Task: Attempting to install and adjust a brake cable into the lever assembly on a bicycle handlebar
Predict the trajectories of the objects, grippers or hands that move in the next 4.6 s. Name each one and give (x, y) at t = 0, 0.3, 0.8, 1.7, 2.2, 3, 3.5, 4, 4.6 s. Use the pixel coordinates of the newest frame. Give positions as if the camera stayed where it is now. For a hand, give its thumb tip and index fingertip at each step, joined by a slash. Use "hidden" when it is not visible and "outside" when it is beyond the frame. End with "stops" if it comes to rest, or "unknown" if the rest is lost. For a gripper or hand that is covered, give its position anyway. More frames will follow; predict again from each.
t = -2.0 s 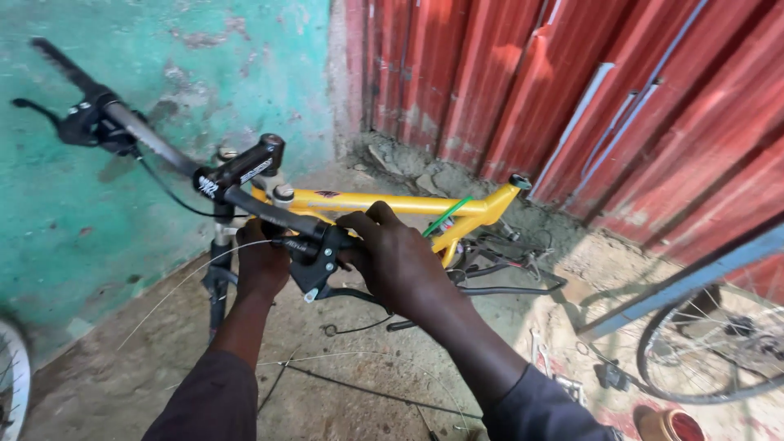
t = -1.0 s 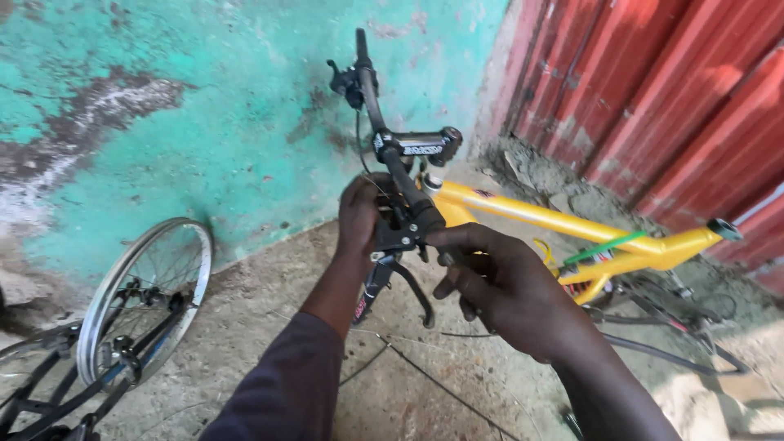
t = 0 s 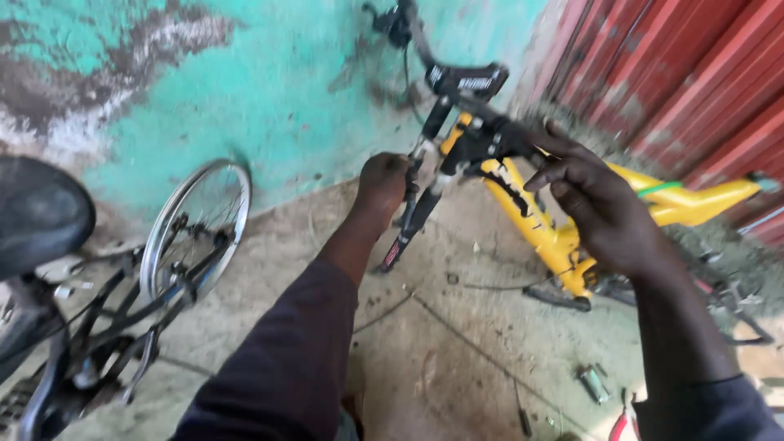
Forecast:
yellow bicycle frame with black handlebar and fork: (484, 141) (500, 162) (471, 144) (489, 143) (484, 140) (508, 138) (502, 131) (508, 137) (500, 148)
short black brake cable with inner wire: (382, 315) (382, 315) (382, 315) (382, 315) (352, 325) (496, 190) (467, 215) (511, 180) (534, 191)
left hand: (403, 163)/(412, 164) (394, 225)/(388, 233) (413, 313)/(409, 310) (397, 326)/(391, 316) (364, 340)/(363, 340) (467, 274)/(455, 278) (514, 309)/(519, 291) (516, 319)/(517, 318) (411, 180)/(418, 179)
right hand: (550, 189)/(533, 193) (513, 201)/(503, 210) (565, 178)/(553, 182) (589, 182)/(573, 184) (585, 183)/(571, 184) (488, 239)/(489, 187) (464, 240)/(495, 179) (505, 204)/(505, 176) (521, 197)/(517, 192)

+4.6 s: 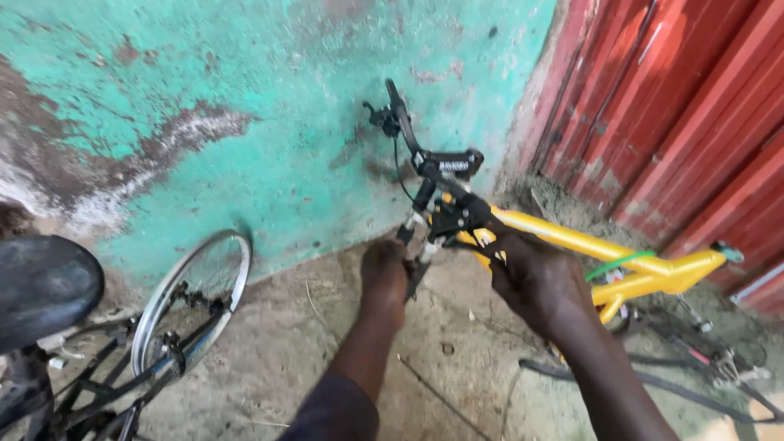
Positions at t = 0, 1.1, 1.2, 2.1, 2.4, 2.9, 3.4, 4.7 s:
yellow bicycle frame with black handlebar and fork: (478, 218) (466, 256) (468, 257) (479, 196) (502, 176) (484, 193) (470, 202) (468, 195)
short black brake cable with inner wire: (500, 263) (368, 421) (365, 417) (435, 262) (549, 241) (479, 230) (391, 265) (427, 399)
left hand: (399, 246)/(405, 246) (390, 428)/(380, 434) (390, 423)/(383, 430) (457, 298)/(468, 297) (469, 262)/(477, 251) (310, 199)/(342, 153) (272, 209)/(320, 223) (508, 222)/(505, 243)
right hand: (502, 264)/(496, 259) (517, 261)/(515, 246) (519, 266)/(516, 246) (455, 288)/(472, 251) (478, 243)/(491, 241) (486, 263)/(488, 246) (462, 303)/(469, 252) (539, 245)/(533, 197)

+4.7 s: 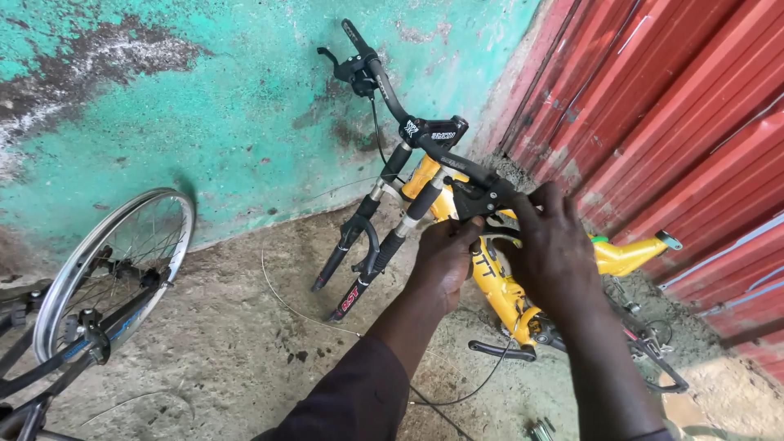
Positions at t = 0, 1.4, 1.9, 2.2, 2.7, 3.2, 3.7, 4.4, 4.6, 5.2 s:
yellow bicycle frame with black handlebar and fork: (447, 190) (452, 206) (434, 196) (448, 198) (455, 194) (452, 197) (452, 199) (457, 197) (455, 201) (481, 250)
short black brake cable with inner wire: (423, 398) hidden hidden (403, 370) (381, 310) (386, 300) (355, 291) (409, 368) (412, 374) hidden
left hand: (482, 219)/(477, 238) (436, 243)/(444, 242) (418, 240)/(431, 228) (417, 237)/(427, 226) (463, 265)/(467, 261) (468, 271)/(476, 261) (430, 257)/(434, 261) (436, 240)/(438, 238) (439, 238)/(445, 233) (427, 229)/(436, 232)
right hand: (508, 244)/(508, 199) (476, 244)/(477, 199) (494, 260)/(480, 202) (494, 259)/(482, 207) (495, 260)/(485, 209) (512, 256)/(503, 214) (510, 262)/(496, 207) (509, 265)/(495, 211) (506, 265)/(493, 214) (514, 262)/(514, 222)

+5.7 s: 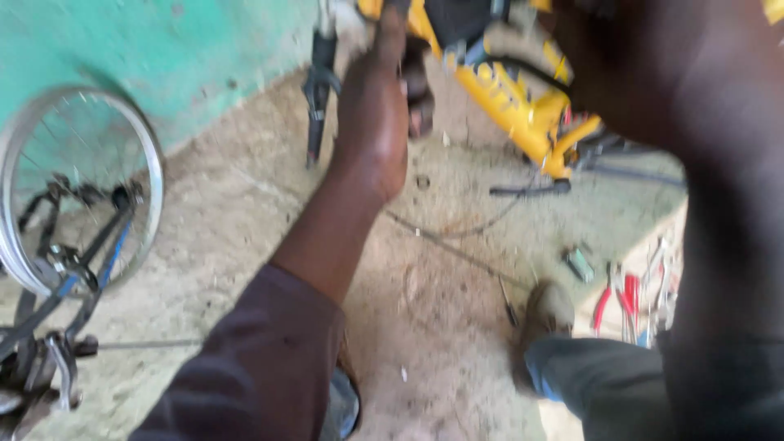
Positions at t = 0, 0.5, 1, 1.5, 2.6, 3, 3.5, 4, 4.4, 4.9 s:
yellow bicycle frame with black handlebar and fork: (472, 67) outside outside outside outside outside outside outside stops
short black brake cable with inner wire: hidden (404, 218) (397, 224) (336, 175) (320, 191) (324, 194) (319, 192) (332, 187) (389, 222) (420, 241)
left hand: (380, 24)/(415, 58) (419, 28)/(426, 19) outside/(426, 8) outside/(308, 0) outside/(290, 7) (278, 0)/(294, 12) (282, 10)/(290, 17) (332, 78)/(319, 75) (432, 179)/(422, 206) (387, 336)/(385, 341)
right hand: (562, 25)/(572, 7) (463, 73)/outside (469, 27)/outside (470, 9)/outside (379, 34)/outside outside (371, 46)/(322, 7) outside (441, 159)/(442, 182) (432, 315)/(438, 320)

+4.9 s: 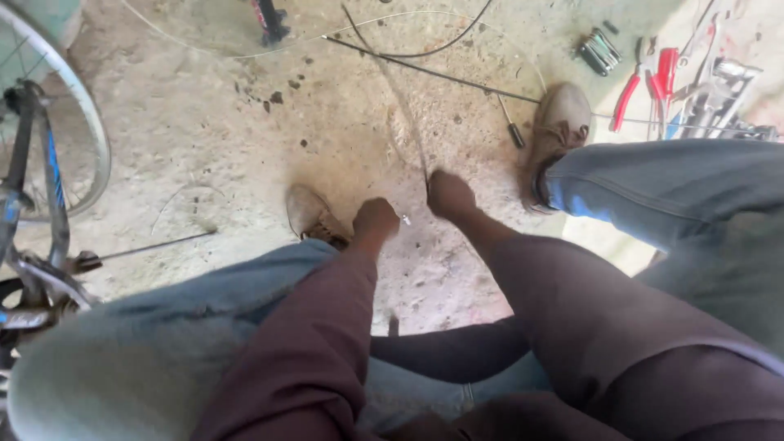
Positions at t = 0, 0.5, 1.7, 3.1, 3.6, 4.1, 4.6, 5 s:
short black brake cable with inner wire: (402, 104) (353, 148) (266, 52) outside outside outside (178, 81) outside
small silver barrel adjuster: (405, 220) hidden outside outside outside outside outside outside
left hand: (387, 216)/(386, 221) (382, 232)/(379, 231) outside outside outside outside outside outside
right hand: (430, 186)/(438, 189) (409, 226)/(408, 212) outside outside outside outside outside outside

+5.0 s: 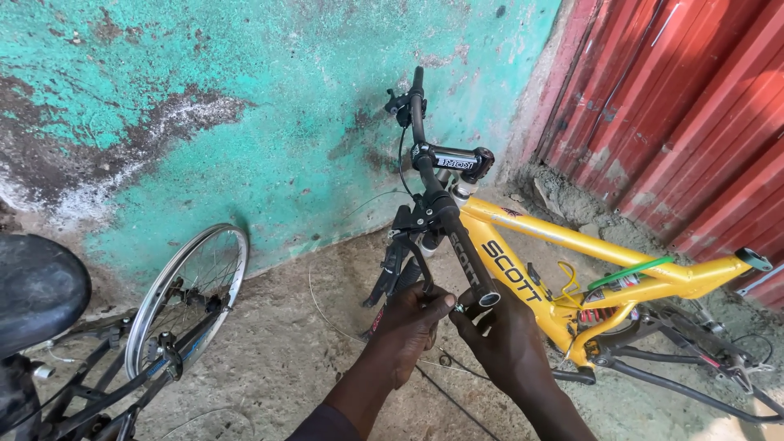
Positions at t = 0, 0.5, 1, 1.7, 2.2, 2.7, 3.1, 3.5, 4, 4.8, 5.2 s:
short black brake cable with inner wire: (439, 316) (431, 318) (364, 350) (373, 352) (373, 342) (381, 336) (402, 312) (425, 285) (449, 256) (441, 370) (399, 339)
left hand: (449, 303)/(447, 302) (446, 301)/(442, 303) (370, 243)/(372, 254) (429, 292)/(421, 294) (377, 234)/(385, 219) (403, 224)/(410, 218) (443, 238)/(451, 226) (466, 250)/(473, 241) (453, 258)/(463, 251) (474, 256)/(473, 291) (457, 269)/(471, 284)
right hand: (455, 319)/(467, 306) (452, 319)/(460, 307) (533, 266)/(526, 260) (445, 303)/(436, 300) (505, 223)/(484, 227) (490, 263)/(495, 237) (547, 275)/(539, 265) (522, 249)/(532, 235) (497, 288)/(518, 245) (500, 262)/(506, 265) (486, 277)/(490, 271)

